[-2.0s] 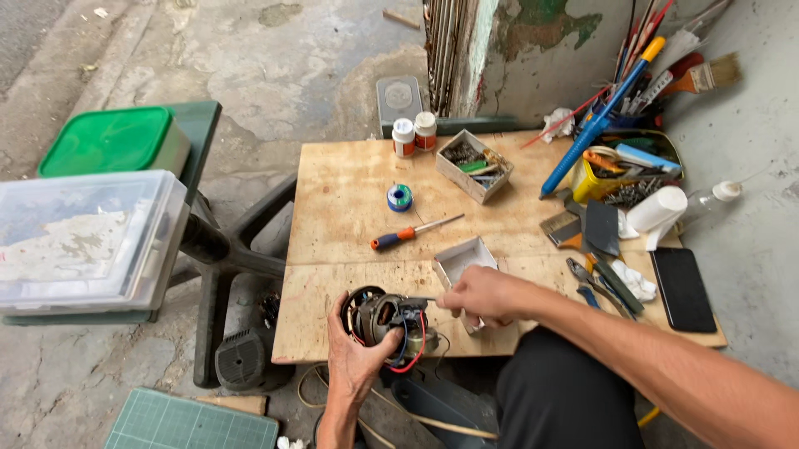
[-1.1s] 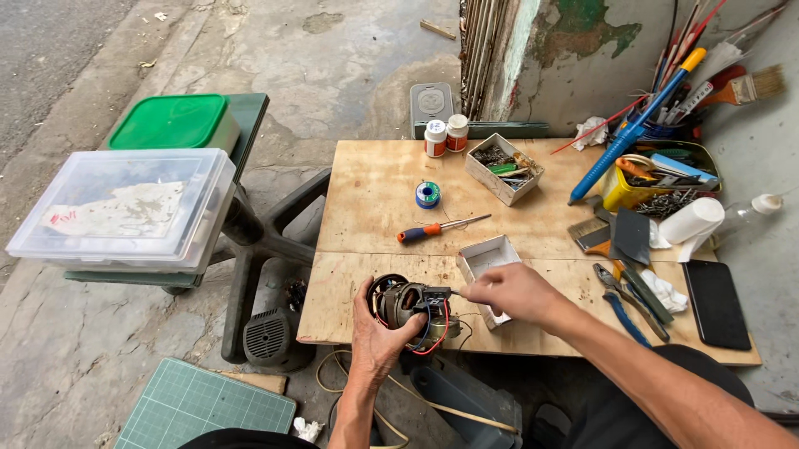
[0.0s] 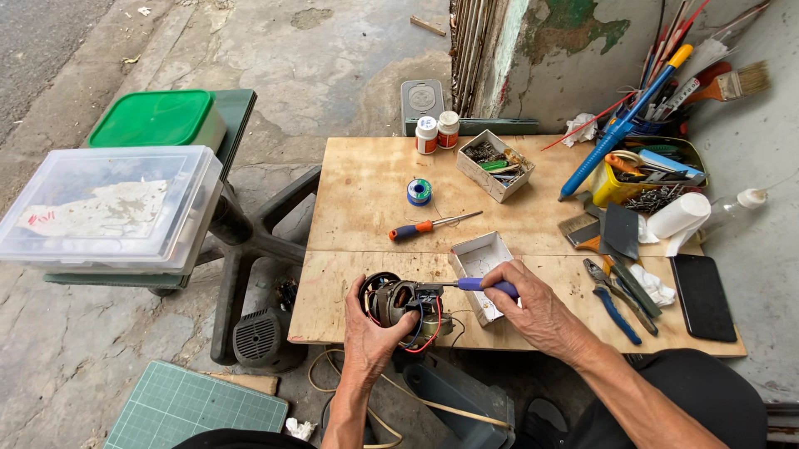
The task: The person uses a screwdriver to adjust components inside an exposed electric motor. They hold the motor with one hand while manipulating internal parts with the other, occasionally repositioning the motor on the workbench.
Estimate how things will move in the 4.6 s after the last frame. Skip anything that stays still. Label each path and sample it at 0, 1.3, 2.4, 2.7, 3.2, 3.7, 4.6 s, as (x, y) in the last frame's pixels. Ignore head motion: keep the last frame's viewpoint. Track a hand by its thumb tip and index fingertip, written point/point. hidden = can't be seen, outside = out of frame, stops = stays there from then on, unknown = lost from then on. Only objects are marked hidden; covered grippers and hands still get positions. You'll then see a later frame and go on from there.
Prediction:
purple-handled screwdriver: (472, 284) (454, 354) (448, 365) (459, 363) (448, 353) (445, 351) (442, 347)
right hand: (486, 293)/(483, 291) (464, 355)/(463, 355) (457, 366)/(455, 355) (455, 352)/(459, 368) (434, 344)/(457, 373) (439, 360)/(461, 350) (435, 342)/(453, 355)

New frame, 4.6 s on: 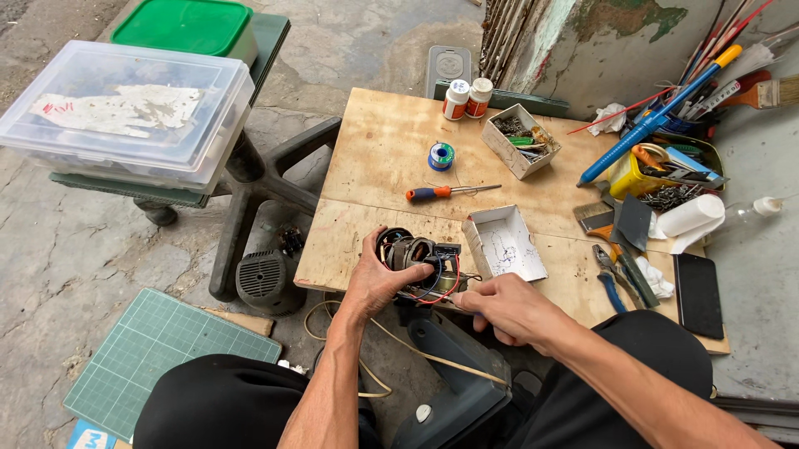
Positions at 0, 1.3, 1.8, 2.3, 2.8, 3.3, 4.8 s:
purple-handled screwdriver: (457, 301) (460, 306) (467, 324) (544, 339) (528, 321) (504, 315) (490, 291)
left hand: (434, 270)/(386, 228) (427, 270)/(380, 226) (434, 266)/(382, 242) (410, 270)/(383, 239) (391, 286)/(371, 249) (389, 288)/(376, 252) (428, 271)/(397, 258)
right hand: (452, 294)/(466, 311) (474, 300)/(476, 310) (470, 339)/(484, 327) (554, 363)/(557, 350) (533, 330)/(540, 322) (504, 324)/(513, 316) (485, 290)/(499, 304)

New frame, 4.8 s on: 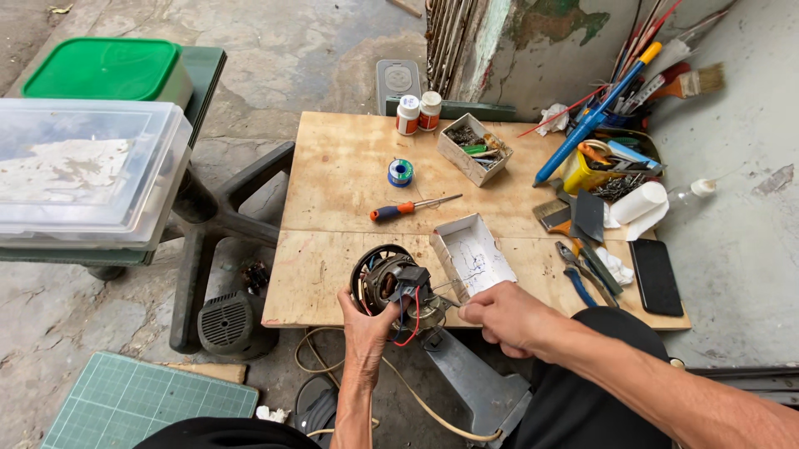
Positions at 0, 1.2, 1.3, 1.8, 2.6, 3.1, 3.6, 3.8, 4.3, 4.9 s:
exposed electric fan motor: (395, 287) (398, 280) (396, 282) (398, 281) (398, 282) (405, 274) stops
purple-handled screwdriver: (464, 308) (479, 315) (476, 306) (471, 303) (473, 303) (478, 296) (470, 278) (465, 275) (469, 275) (476, 277)
left hand: (401, 295)/(368, 284) (409, 292)/(369, 277) (409, 290)/(371, 277) (406, 289)/(367, 276) (420, 288)/(367, 277) (417, 283)/(370, 273) (416, 280)/(368, 271) (417, 278)/(367, 273) (425, 276)/(367, 270) (424, 276)/(366, 271)
right hand: (460, 307)/(475, 321) (454, 304)/(466, 321) (458, 305)/(475, 323) (458, 306)/(480, 310) (470, 311)/(480, 319) (479, 299)/(481, 318) (460, 283)/(479, 266) (489, 270)/(484, 279) (489, 272)/(488, 275) (481, 283)/(492, 276)

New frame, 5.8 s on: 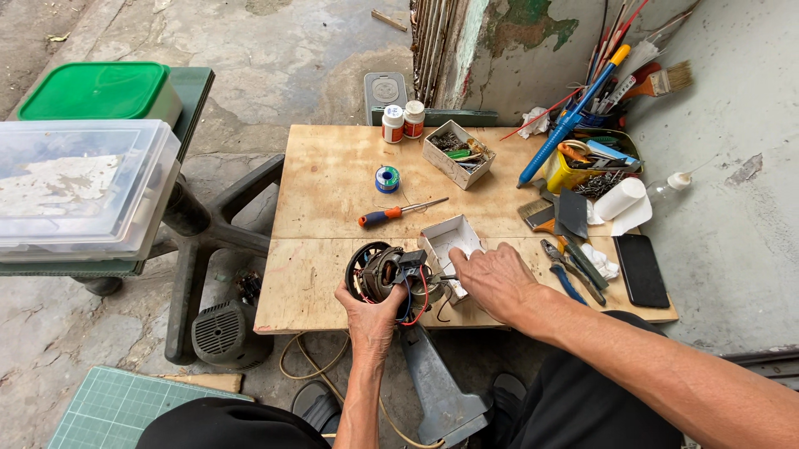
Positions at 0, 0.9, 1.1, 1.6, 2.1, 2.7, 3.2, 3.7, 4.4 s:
purple-handled screwdriver: (459, 277) (459, 277) (461, 278) (478, 283) (477, 282) (477, 281) (482, 288) (482, 283) (485, 279)
right hand: (471, 272)/(468, 265) (473, 275)/(470, 271) (461, 285)/(472, 273) (499, 264)/(496, 284) (494, 280)/(489, 265) (508, 263)/(501, 273) (496, 284)/(488, 266) (504, 274)/(499, 274) (488, 275)/(494, 260)

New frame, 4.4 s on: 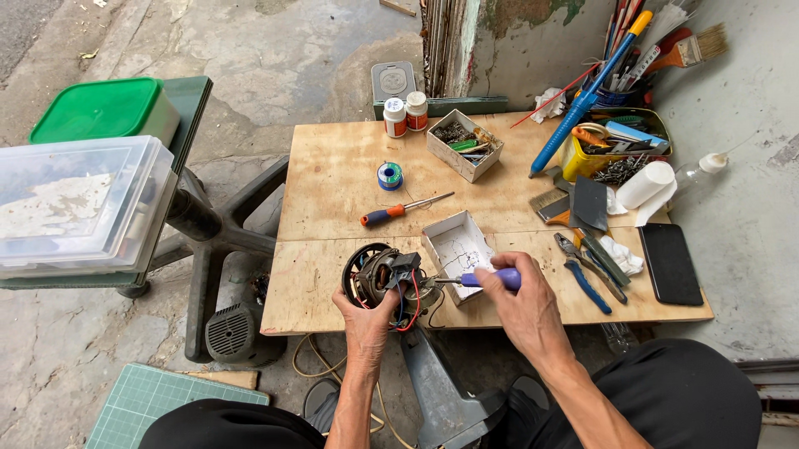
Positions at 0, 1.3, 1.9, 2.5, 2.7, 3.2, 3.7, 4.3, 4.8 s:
purple-handled screwdriver: (478, 279) (472, 284) (468, 289) (517, 262) (518, 259) (509, 277) stops
left hand: (397, 285)/(357, 279) (395, 285)/(354, 275) (395, 284)/(352, 276) (386, 292)/(349, 281) stops
right hand: (478, 277)/(488, 260) (486, 283)/(481, 263) (492, 302)/(472, 279) (528, 280)/(525, 266) (531, 278)/(528, 264) (409, 274)/(409, 283) (409, 279)/(412, 289) (412, 285)/(414, 287) (415, 287)/(421, 286)

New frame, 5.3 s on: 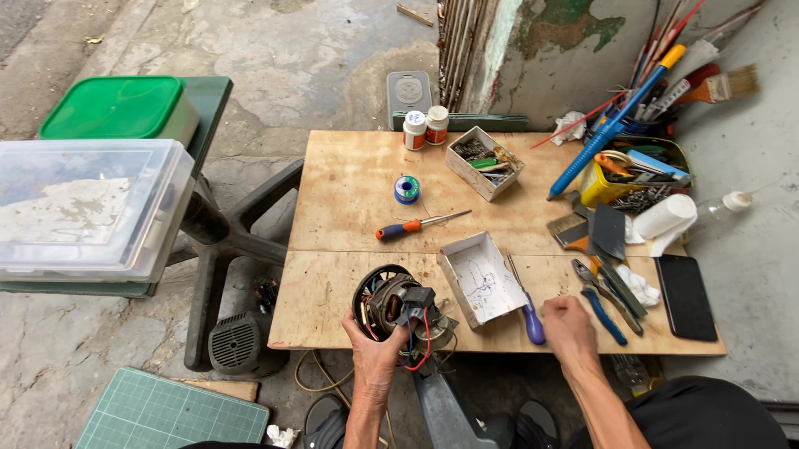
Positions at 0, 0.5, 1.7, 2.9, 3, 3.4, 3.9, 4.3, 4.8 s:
purple-handled screwdriver: (527, 306) (546, 279) (473, 287) (466, 292) (467, 293) (465, 292) (462, 286) stops
right hand: (552, 307)/(540, 315) (558, 295)/(559, 271) (485, 290)/(485, 292) (498, 287)/(483, 291) (465, 301)/(478, 287) (477, 281)/(468, 286) (479, 278)/(479, 292) (461, 290)/(481, 311) (459, 294)/(484, 316)

